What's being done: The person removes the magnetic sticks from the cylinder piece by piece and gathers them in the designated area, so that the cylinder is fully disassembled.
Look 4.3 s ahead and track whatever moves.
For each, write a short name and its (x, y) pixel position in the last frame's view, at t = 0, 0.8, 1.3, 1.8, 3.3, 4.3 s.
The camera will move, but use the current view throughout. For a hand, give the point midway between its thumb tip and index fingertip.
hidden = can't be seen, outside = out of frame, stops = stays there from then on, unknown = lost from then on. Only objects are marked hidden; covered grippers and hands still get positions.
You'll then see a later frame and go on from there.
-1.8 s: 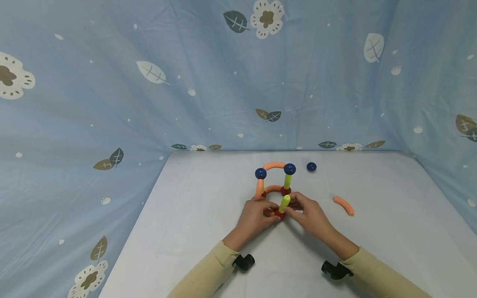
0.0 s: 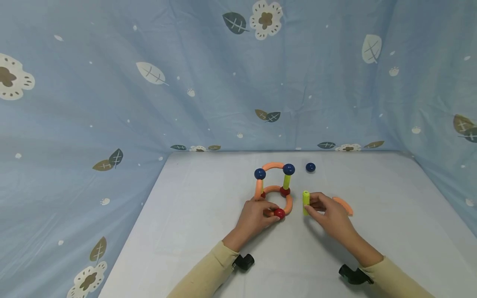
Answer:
lime green straight magnetic stick: (306, 204) (345, 198) (360, 197) (361, 199) hidden (363, 201)
left hand: (279, 215) (279, 216) (280, 214) (280, 215) (275, 217) (251, 206)
right hand: (305, 206) (344, 198) (359, 198) (362, 200) (344, 201) (308, 211)

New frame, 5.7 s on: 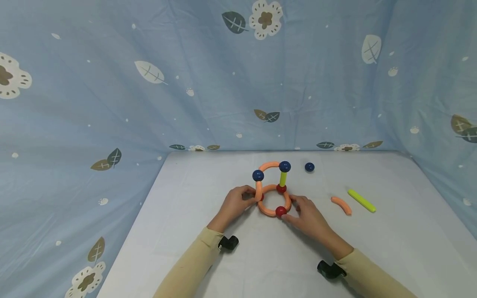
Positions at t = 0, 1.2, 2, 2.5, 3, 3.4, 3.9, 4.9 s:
orange curved magnetic stick: (259, 191) (274, 198) (281, 198) stops
orange curved magnetic stick: (269, 165) (256, 175) (255, 184) stops
dark blue magnetic ball: (258, 175) (262, 190) (269, 194) stops
left hand: (256, 198) (261, 212) (264, 217) (263, 216) (257, 211) (250, 202) (251, 192) (269, 196)
right hand: (286, 208) (288, 199) (287, 196) (288, 195) (292, 198) (290, 200) (284, 200) (276, 200)

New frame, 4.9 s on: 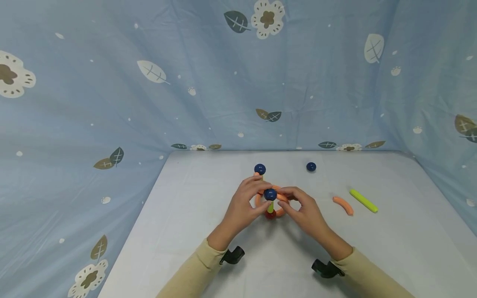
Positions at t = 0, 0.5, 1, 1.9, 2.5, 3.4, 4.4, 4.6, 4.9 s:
orange curved magnetic stick: (283, 198) (284, 198) (285, 199) (301, 197) (320, 197) (327, 195) stops
right hand: (277, 200) (277, 199) (278, 199) (294, 196) (317, 198) (325, 195) stops

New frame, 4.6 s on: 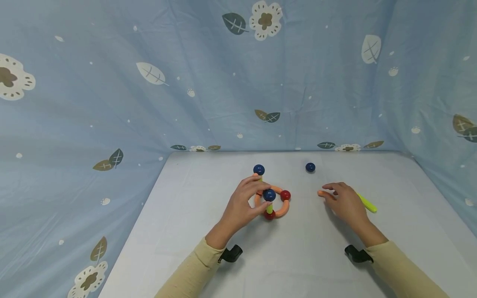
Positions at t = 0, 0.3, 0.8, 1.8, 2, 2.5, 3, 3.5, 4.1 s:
left hand: (270, 197) (264, 193) (256, 188) (259, 191) stops
right hand: (323, 193) (321, 194) (310, 198) (269, 196) stops

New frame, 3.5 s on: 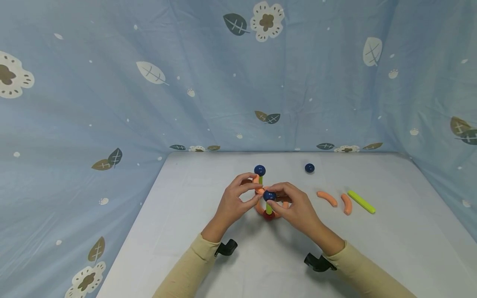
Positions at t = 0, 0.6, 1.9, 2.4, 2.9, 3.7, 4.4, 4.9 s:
orange curved magnetic stick: (256, 184) (255, 184) (254, 180) (250, 179) stops

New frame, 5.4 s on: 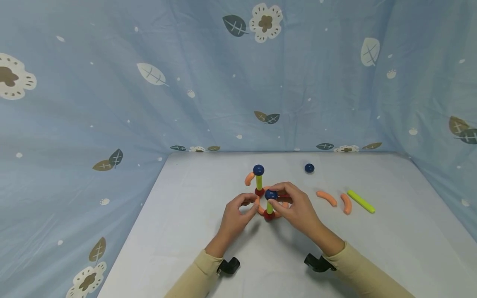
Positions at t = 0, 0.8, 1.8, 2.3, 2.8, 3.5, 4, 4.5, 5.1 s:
dark blue magnetic ball: (271, 195) (271, 196) (278, 193) (296, 185) (299, 174) stops
left hand: (256, 203) (269, 207) stops
right hand: (268, 198) (268, 198) (276, 194) (294, 186) (299, 175) (300, 174) (300, 175) (304, 177) (296, 194)

